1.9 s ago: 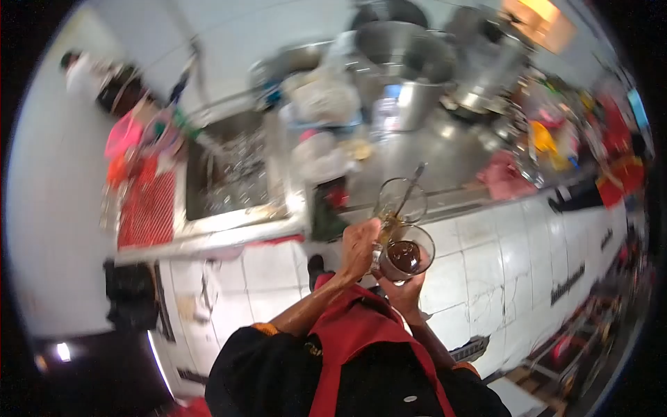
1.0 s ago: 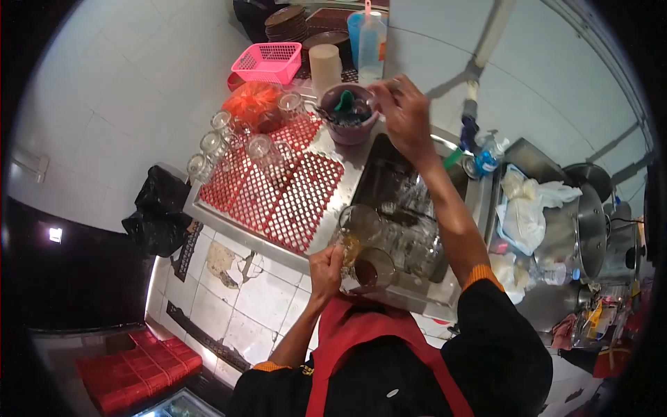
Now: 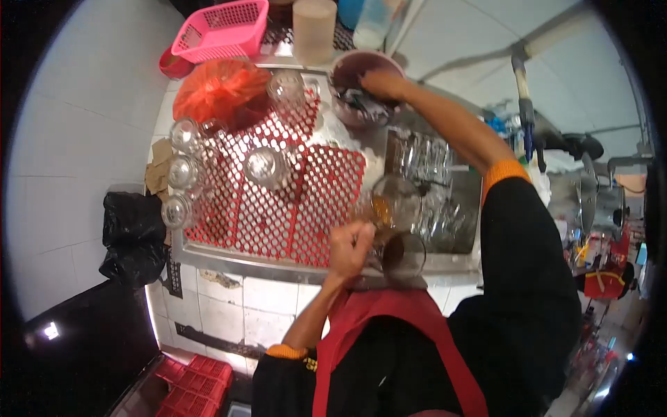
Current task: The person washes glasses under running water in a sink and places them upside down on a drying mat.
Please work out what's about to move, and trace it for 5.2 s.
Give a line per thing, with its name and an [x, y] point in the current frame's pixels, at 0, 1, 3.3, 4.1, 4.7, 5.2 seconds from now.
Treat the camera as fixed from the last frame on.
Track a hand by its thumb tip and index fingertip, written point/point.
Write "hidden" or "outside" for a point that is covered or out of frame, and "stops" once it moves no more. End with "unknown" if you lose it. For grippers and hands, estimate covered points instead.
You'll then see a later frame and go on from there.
glass mug with yellowish dregs: [392, 204] [422, 205] hidden hidden hidden hidden
large glass mug: [399, 253] [426, 251] [455, 216] [416, 224] [426, 198] [430, 240]
blue scouring pad: hidden hidden hidden [424, 167] [432, 211] [427, 167]
left hand: [371, 225]/[364, 243] [406, 217]/[395, 239] [458, 219]/[463, 195] [408, 188]/[417, 184] [406, 182]/[415, 181] [419, 207]/[419, 192]
right hand: [373, 89]/[371, 87] [375, 84]/[371, 82] [421, 237]/[415, 228] [465, 189]/[469, 177] [456, 213]/[446, 213] [454, 177]/[441, 175]

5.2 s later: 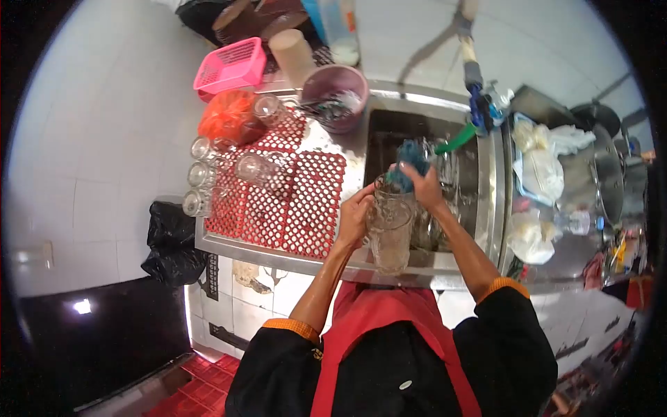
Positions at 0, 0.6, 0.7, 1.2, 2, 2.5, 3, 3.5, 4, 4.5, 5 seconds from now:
large glass mug: [392, 227] [405, 180] [414, 177] [410, 147] [369, 176] [370, 184] [372, 194] [372, 199] [371, 212] [378, 218] [406, 222]
blue scouring pad: [410, 164] [337, 97] stops
left hand: [373, 193]/[379, 181] [390, 156]/[378, 139] [400, 152]/[387, 135] [419, 136]/[400, 126] [354, 160]/[348, 149] [354, 168]/[349, 156] [356, 181]/[352, 168] [353, 183]/[350, 171] [349, 197]/[349, 186] [360, 211]/[351, 194] [377, 219]/[366, 201]
right hand: [403, 160]/[397, 162] [396, 85]/[420, 50] [459, 96]/[480, 83] [454, 159]/[474, 135] [413, 169]/[423, 156] [440, 155]/[424, 153] [415, 167]/[438, 149] [422, 160]/[439, 141] [435, 150]/[420, 150] [413, 166]/[437, 142] [413, 160]/[411, 144]

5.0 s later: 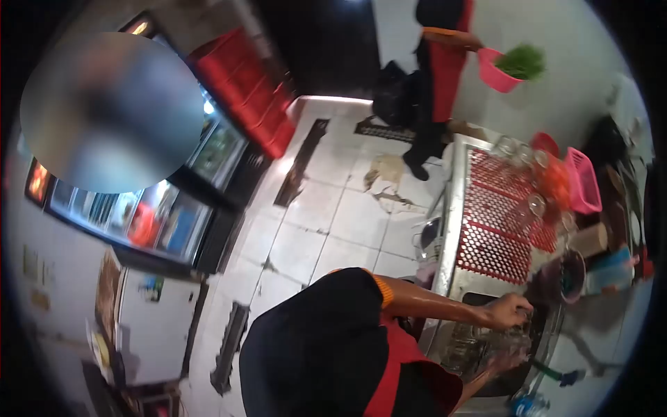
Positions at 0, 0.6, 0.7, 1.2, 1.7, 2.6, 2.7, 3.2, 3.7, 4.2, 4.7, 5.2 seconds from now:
large glass mug: [511, 336] [505, 338] [504, 339] [505, 341] [532, 275] [536, 296] [523, 322] [515, 357] [501, 350] [513, 349] [515, 355] [496, 363]
clear glass mug: [504, 357] [504, 357] [504, 359] [503, 361] [502, 340] [525, 249] stops
left hand: [520, 314]/[528, 305] [516, 318]/[523, 308] [517, 319]/[524, 309] [521, 317]/[529, 308] [538, 260]/[545, 253] [552, 278]/[553, 279] [544, 308]/[542, 313] [528, 341]/[519, 345] [519, 343]/[508, 352] [519, 348]/[513, 367] [542, 349]/[529, 364] [521, 363]/[512, 370]
right hand: [515, 341]/[524, 339] [521, 354]/[523, 345] [518, 351]/[520, 345] [518, 353]/[525, 348] [507, 346]/[503, 326] [537, 314]/[543, 307] [531, 326]/[535, 330] [524, 351]/[521, 375] [514, 354]/[511, 354] [520, 352]/[528, 365] [515, 353]/[521, 356] [518, 370]/[513, 366]

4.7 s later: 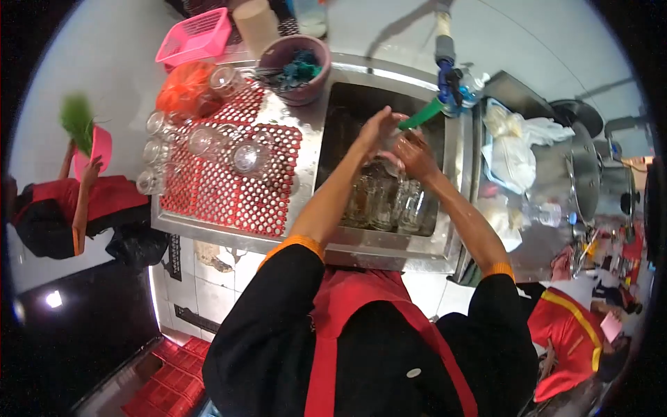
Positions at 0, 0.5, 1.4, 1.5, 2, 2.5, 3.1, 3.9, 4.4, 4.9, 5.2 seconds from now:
large glass mug: [392, 146] [399, 158] [389, 153] [394, 157] [403, 142] [377, 166] [354, 228] [266, 206] [244, 191] stops
left hand: [388, 103]/[408, 117] [404, 120]/[413, 129] [387, 124]/[396, 134] [398, 122]/[406, 134] [392, 115]/[405, 123] [369, 140]/[381, 150] [313, 182]/[321, 192] [211, 140]/[201, 112] [186, 146]/[190, 113] [182, 144]/[178, 112] [177, 148]/[172, 118]
right hand: [388, 147]/[393, 137] [414, 125]/[408, 130] [391, 141]/[402, 138] [403, 131]/[406, 132] [429, 132]/[422, 137] [389, 132]/[389, 136] [344, 194]/[345, 185] [252, 219]/[260, 200] [249, 216]/[261, 211] [245, 221]/[258, 206] [252, 220]/[258, 207]

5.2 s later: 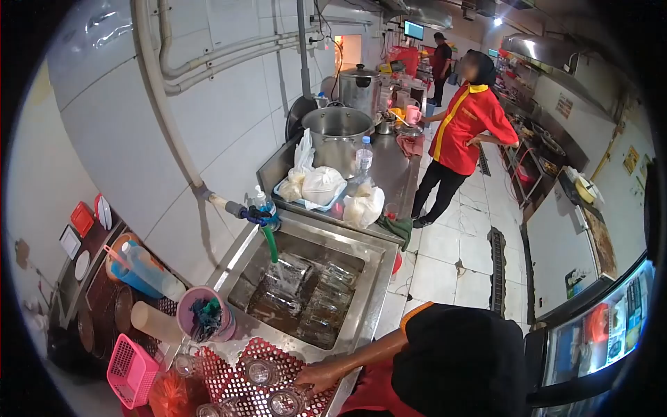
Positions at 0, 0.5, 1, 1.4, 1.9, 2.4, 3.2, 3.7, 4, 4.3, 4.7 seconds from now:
clear glass mug: [261, 373] [261, 373] [261, 373] [261, 373] [261, 373] [261, 373] [261, 373] [261, 376] [236, 376] [229, 415] outside
clear glass mug: [188, 365] [188, 365] [188, 365] [188, 365] [188, 365] [188, 365] outside stops

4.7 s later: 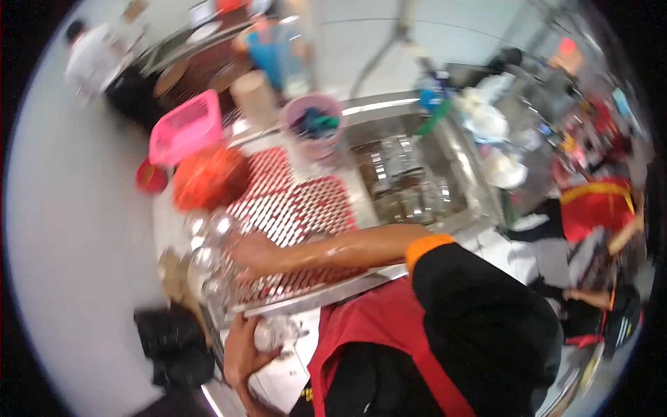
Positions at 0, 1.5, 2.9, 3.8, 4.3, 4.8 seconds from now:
large glass mug: [318, 240] [329, 225] [321, 180] stops
clear glass mug: [271, 334] [286, 236] [259, 275] [274, 266] stops
large clear glass mug: [399, 154] [399, 154] [399, 154] [402, 157] [417, 152] [416, 148]
left hand: [279, 346]/[261, 317] [283, 249]/[288, 214] [264, 290]/[255, 258] [397, 138]/[388, 136] [400, 137]/[408, 139] [401, 136]/[402, 147]
right hand: [246, 278]/[230, 244] [341, 240]/[348, 231] [382, 199]/[385, 195] [404, 135]/[404, 139] [420, 145]/[425, 127] [414, 151]/[416, 130]

